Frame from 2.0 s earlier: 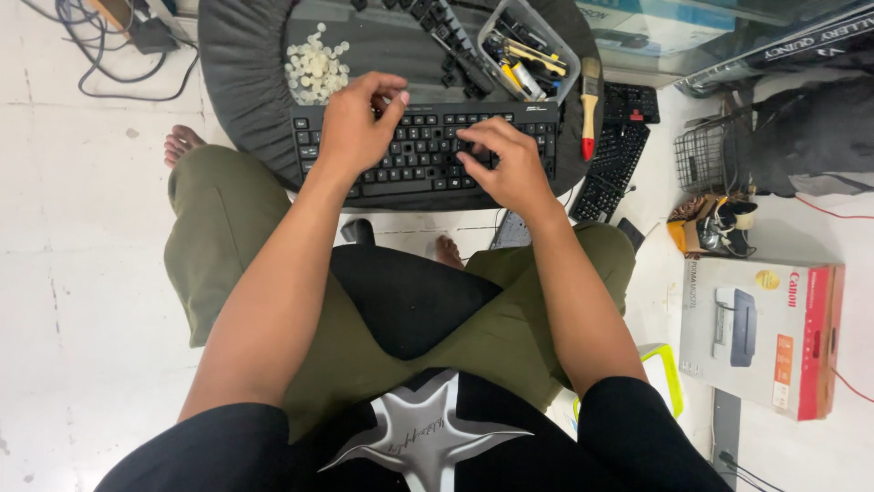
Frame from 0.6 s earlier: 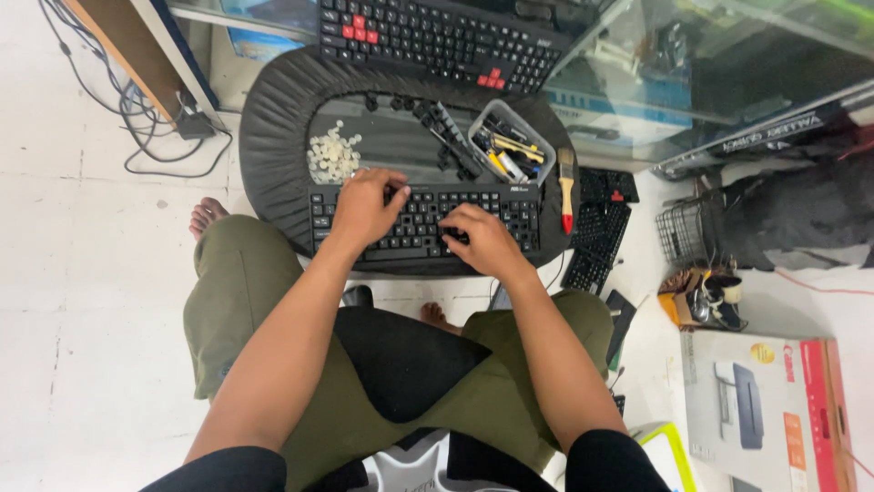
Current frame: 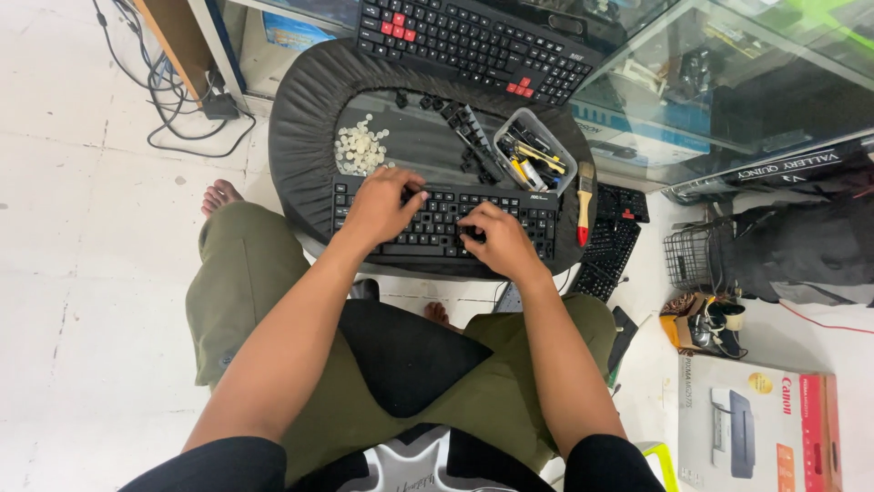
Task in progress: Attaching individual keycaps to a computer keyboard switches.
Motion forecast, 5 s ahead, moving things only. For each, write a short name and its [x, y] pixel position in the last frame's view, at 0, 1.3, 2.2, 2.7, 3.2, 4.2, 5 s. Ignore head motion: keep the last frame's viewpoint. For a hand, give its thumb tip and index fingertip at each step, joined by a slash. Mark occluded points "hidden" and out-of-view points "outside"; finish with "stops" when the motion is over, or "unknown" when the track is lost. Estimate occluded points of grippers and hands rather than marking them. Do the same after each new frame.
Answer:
small black keycap: hidden hidden hidden hidden hidden [465, 134] [465, 208]
left hand: [423, 196]/[422, 184] [421, 198]/[419, 188] [415, 192]/[414, 182] [387, 172]/[388, 163] [327, 143]/[330, 139] [358, 134]/[363, 129] [461, 206]/[466, 199]
right hand: [465, 240]/[460, 225] [464, 240]/[459, 228] [522, 188]/[524, 182] [505, 170]/[501, 165] [425, 171]/[422, 164] [470, 134]/[468, 129] [466, 214]/[468, 209]

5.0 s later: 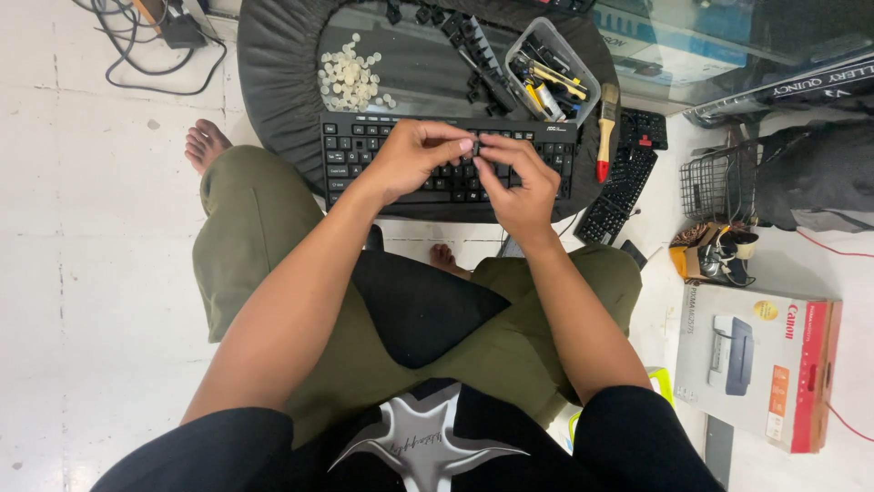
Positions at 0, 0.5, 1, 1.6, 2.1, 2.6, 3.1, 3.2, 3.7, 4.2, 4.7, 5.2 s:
small black keycap: [475, 148] [480, 153] [476, 157] [467, 152] [478, 172] [541, 160] [582, 169] [580, 169] [567, 174] [559, 173] stops
left hand: [470, 146]/[475, 136] [475, 152]/[477, 144] [477, 154]/[478, 144] [466, 141]/[465, 142] [479, 166]/[476, 164] [346, 25]/[369, 37] [310, 28]/[333, 31] [303, 30]/[326, 37] [306, 21]/[326, 41] [304, 21]/[324, 37] [308, 23]/[330, 30] [313, 28]/[330, 30]
right hand: [477, 155]/[479, 150] [480, 158]/[490, 143] [474, 163]/[484, 147] [470, 156]/[476, 142] [478, 177]/[483, 165] [539, 164]/[550, 158] [579, 176]/[586, 162] [575, 175]/[582, 160] [562, 180]/[565, 167] [556, 179]/[558, 167] [556, 177]/[556, 168] [552, 179]/[551, 171]

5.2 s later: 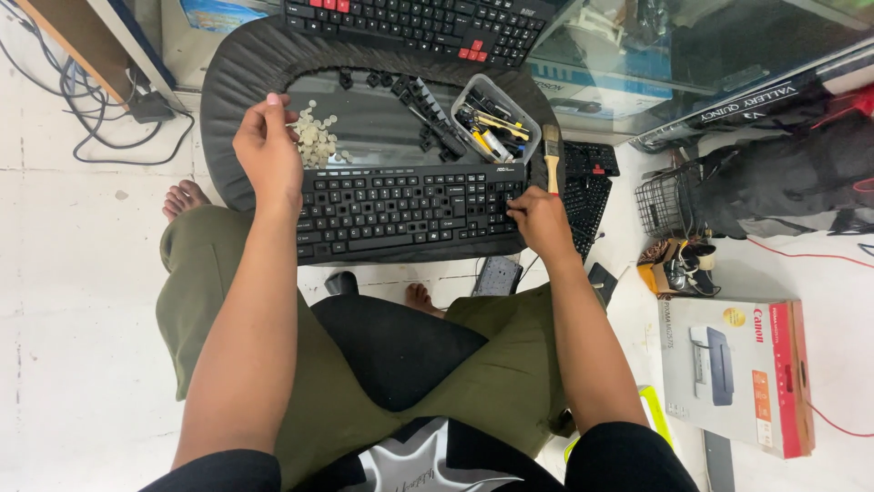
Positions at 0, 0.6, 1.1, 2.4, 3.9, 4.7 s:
small black keycap: hidden hidden [427, 127] [401, 155] [369, 161] [367, 152]
left hand: [271, 99]/[287, 100] [262, 113]/[280, 116] [221, 129]/[238, 136] [405, 169]/[395, 143] [365, 166]/[363, 156] [356, 160]/[360, 146]
right hand: [510, 213]/[507, 205] [512, 191]/[504, 186] [426, 131]/[427, 125] [409, 154]/[410, 145] [373, 168]/[373, 151] [365, 161]/[372, 137]

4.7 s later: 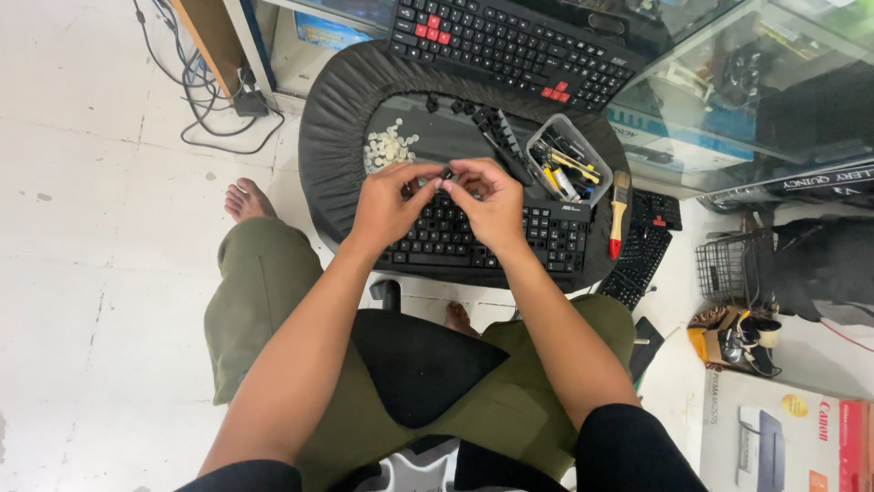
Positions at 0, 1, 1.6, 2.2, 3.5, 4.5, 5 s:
small black keycap: [447, 175] [484, 188] [522, 224] [502, 218] [512, 222] [541, 238] [524, 232]
left hand: [436, 181]/[442, 168] [474, 193]/[478, 184] [449, 208]/[451, 189] [414, 241]/[417, 221] [427, 228]/[425, 206] [466, 227]/[467, 209] [462, 229]/[466, 209]
right hand: [442, 183]/[453, 161] [483, 196]/[492, 176] [516, 230]/[526, 215] [498, 225]/[508, 210] [510, 225]/[587, 190] [539, 243]/[616, 216] [525, 236]/[583, 202]

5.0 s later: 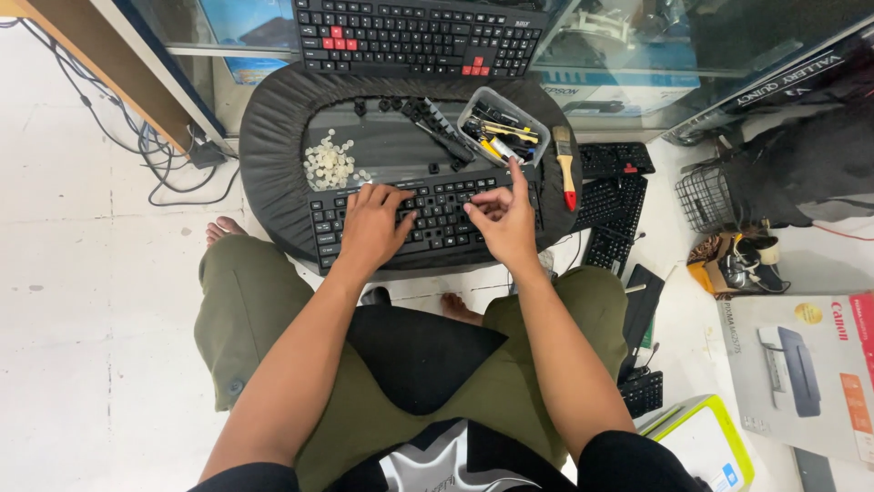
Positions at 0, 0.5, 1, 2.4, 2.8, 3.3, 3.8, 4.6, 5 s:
small black keycap: [468, 202] [463, 193] [437, 184] [500, 216] [498, 216] [496, 215] [499, 212] hidden hidden
small black keycap: hidden hidden hidden hidden hidden hidden hidden [457, 164] [437, 149]
left hand: [411, 215]/[410, 195] [412, 205]/[409, 191] [398, 209]/[397, 191] [412, 191]/[406, 177] [413, 189]/[408, 177] [415, 190]/[408, 177] [413, 192]/[407, 178] [413, 195]/[406, 181] [400, 184]/[395, 168]
right hand: [469, 206]/[515, 160] [462, 197]/[499, 153] [437, 189]/[464, 144] [497, 220]/[503, 212] [496, 219]/[500, 211] [494, 219]/[496, 215] [495, 228]/[493, 216] [455, 170]/[463, 162] [440, 150]/[437, 145]

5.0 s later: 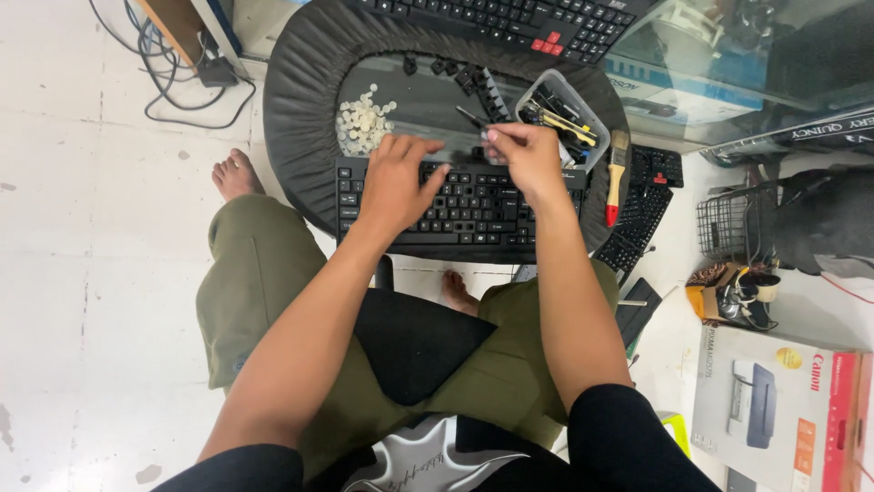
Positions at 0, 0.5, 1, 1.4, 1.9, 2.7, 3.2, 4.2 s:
black keyboard with missing keys: [462, 209] [462, 209] [462, 209] [462, 209] [462, 209] [462, 209] [447, 194] [458, 198]
small black keycap: [486, 133] [468, 147] [463, 151] [554, 170] [535, 216] [538, 218] [572, 208] [586, 208]
left hand: [443, 168]/[441, 148] [458, 161]/[462, 133] [459, 158]/[455, 132] [466, 174]/[469, 162] [475, 190]/[476, 178] [533, 230]/[546, 215] [515, 238]/[491, 245] [536, 215]/[528, 227]
right hand: [491, 135]/[487, 127] [476, 149]/[474, 135] [470, 159]/[475, 143] [555, 175]/[553, 165] [535, 222]/[539, 211] [539, 219]/[540, 207] [573, 214]/[573, 204] [598, 216]/[598, 209]

